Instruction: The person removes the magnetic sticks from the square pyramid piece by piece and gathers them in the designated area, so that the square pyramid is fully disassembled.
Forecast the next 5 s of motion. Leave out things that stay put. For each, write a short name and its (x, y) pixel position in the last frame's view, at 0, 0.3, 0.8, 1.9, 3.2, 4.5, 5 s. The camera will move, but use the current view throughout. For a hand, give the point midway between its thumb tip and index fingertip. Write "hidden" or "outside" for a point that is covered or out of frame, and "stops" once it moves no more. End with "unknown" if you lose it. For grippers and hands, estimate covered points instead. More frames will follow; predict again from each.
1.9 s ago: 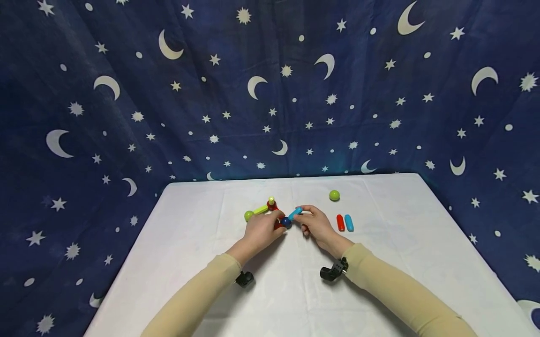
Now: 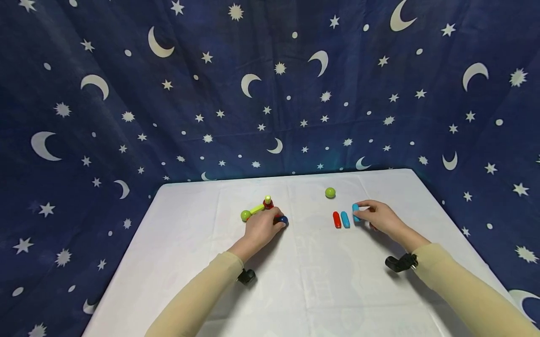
yellow-green magnetic stick: (267, 199) (267, 199) (267, 199) (291, 210) (297, 216) (297, 214) (322, 203)
red magnetic ball: (268, 204) (268, 204) (268, 204) (295, 215) (289, 226) stops
yellow-green magnetic stick: (256, 209) (256, 209) (256, 209) (283, 209) (288, 213) stops
green magnetic ball: (246, 215) (246, 215) (246, 215) (274, 202) (286, 203) stops
dark blue magnetic ball: (284, 220) (284, 221) (284, 220) (280, 234) (266, 229) hidden hidden
red magnetic stick: hidden hidden hidden (288, 224) (277, 227) hidden hidden
left hand: (286, 222) (286, 222) (286, 222) (283, 237) (275, 228) (292, 226) (292, 227)
right hand: (358, 209) (358, 215) (358, 215) (324, 203) (298, 217) (301, 213) (326, 200)

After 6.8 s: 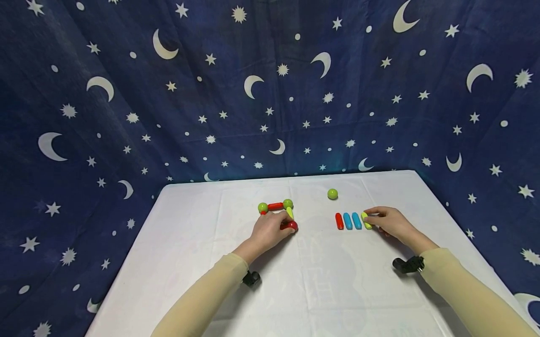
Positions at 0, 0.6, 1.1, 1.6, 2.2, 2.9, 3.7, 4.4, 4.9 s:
green magnetic ball: (263, 208) (263, 208) (263, 208) (263, 208) (258, 216) (257, 217) (259, 217) hidden hidden
dark blue magnetic ball: hidden hidden hidden hidden hidden hidden hidden (267, 244) (272, 261)
red magnetic stick: hidden hidden hidden hidden (285, 230) (285, 230) (285, 236) (279, 240) (284, 252)
red magnetic stick: (263, 213) (263, 213) (263, 213) (263, 213) hidden hidden hidden (263, 236) (263, 249)
left hand: (294, 228) (294, 228) (294, 229) (293, 231) (290, 233) (288, 233) (287, 238) (293, 218) (291, 221)
right hand: (368, 217) (368, 216) (375, 203) (328, 208) (297, 229) (295, 230) (299, 226) stops

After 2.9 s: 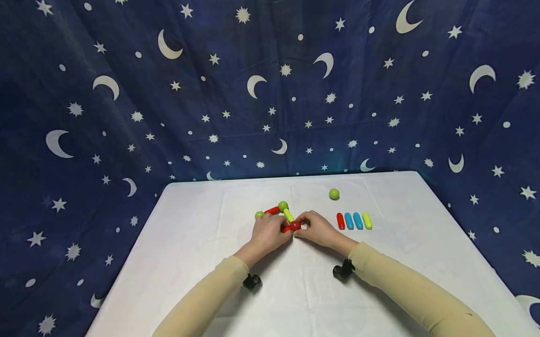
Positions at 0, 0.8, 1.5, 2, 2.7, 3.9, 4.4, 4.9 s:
red magnetic ball: (295, 226) (299, 222) (300, 220) (297, 221) (298, 220) (349, 190) stops
green magnetic ball: (283, 206) (284, 205) hidden hidden hidden hidden hidden (274, 216)
green magnetic ball: (259, 216) (261, 216) hidden hidden hidden hidden hidden (256, 239)
dark blue magnetic ball: hidden hidden (268, 243) (273, 260) stops
red magnetic stick: (287, 229) (286, 235) (281, 240) (285, 251) stops
red magnetic stick: hidden hidden (265, 235) (265, 248) stops
left hand: (289, 232) (288, 237) (294, 217) (292, 221) (293, 221) (292, 225) (285, 221) (282, 221)
right hand: (296, 230) (300, 225) (301, 223) (299, 223) (300, 223) (352, 192) stops

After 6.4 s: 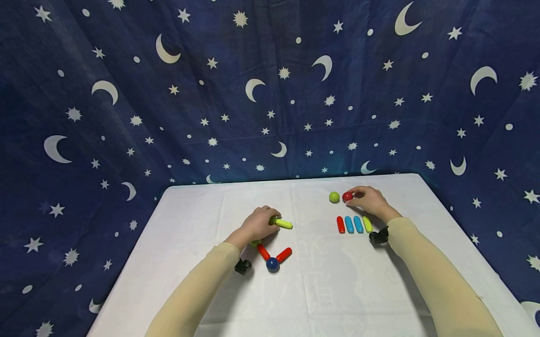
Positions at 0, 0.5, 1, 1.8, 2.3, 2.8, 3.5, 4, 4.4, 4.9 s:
right hand: (350, 198) (350, 197) (350, 197) (303, 214) (290, 226) stops

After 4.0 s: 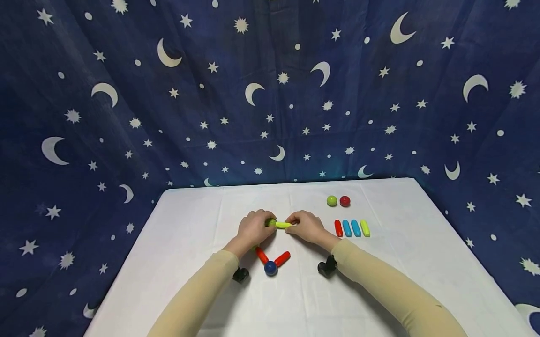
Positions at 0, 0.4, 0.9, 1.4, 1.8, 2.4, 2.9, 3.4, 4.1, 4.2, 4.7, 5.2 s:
yellow-green magnetic stick: (284, 225) (283, 225) (284, 225) (287, 226) (290, 226) (294, 223) (351, 207) (383, 224) (379, 226) stops
right hand: (287, 229) (286, 228) (286, 229) (292, 230) (293, 231) (298, 227) (355, 212) (385, 225) (380, 225) stops

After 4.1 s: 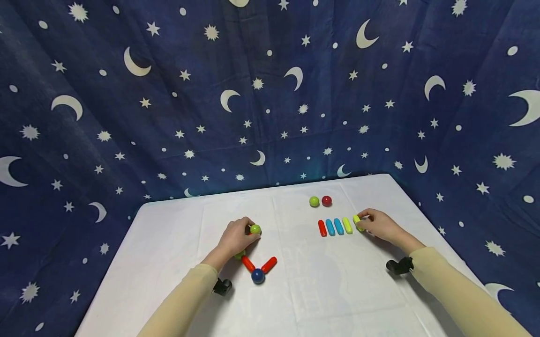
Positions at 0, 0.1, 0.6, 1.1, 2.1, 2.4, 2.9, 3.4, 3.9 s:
green magnetic ball: (256, 229) (256, 230) (255, 229) (256, 230) (274, 236) stops
dark blue magnetic ball: (258, 276) (258, 276) (258, 276) (258, 276) (236, 265) stops
red magnetic stick: (269, 265) (269, 265) (269, 265) (269, 265) (251, 269) stops
left hand: (257, 232) (258, 233) (257, 232) (258, 232) (273, 232) (265, 237) (268, 238) stops
right hand: (360, 222) (360, 222) (358, 221) (359, 221) (286, 225) (274, 233) stops

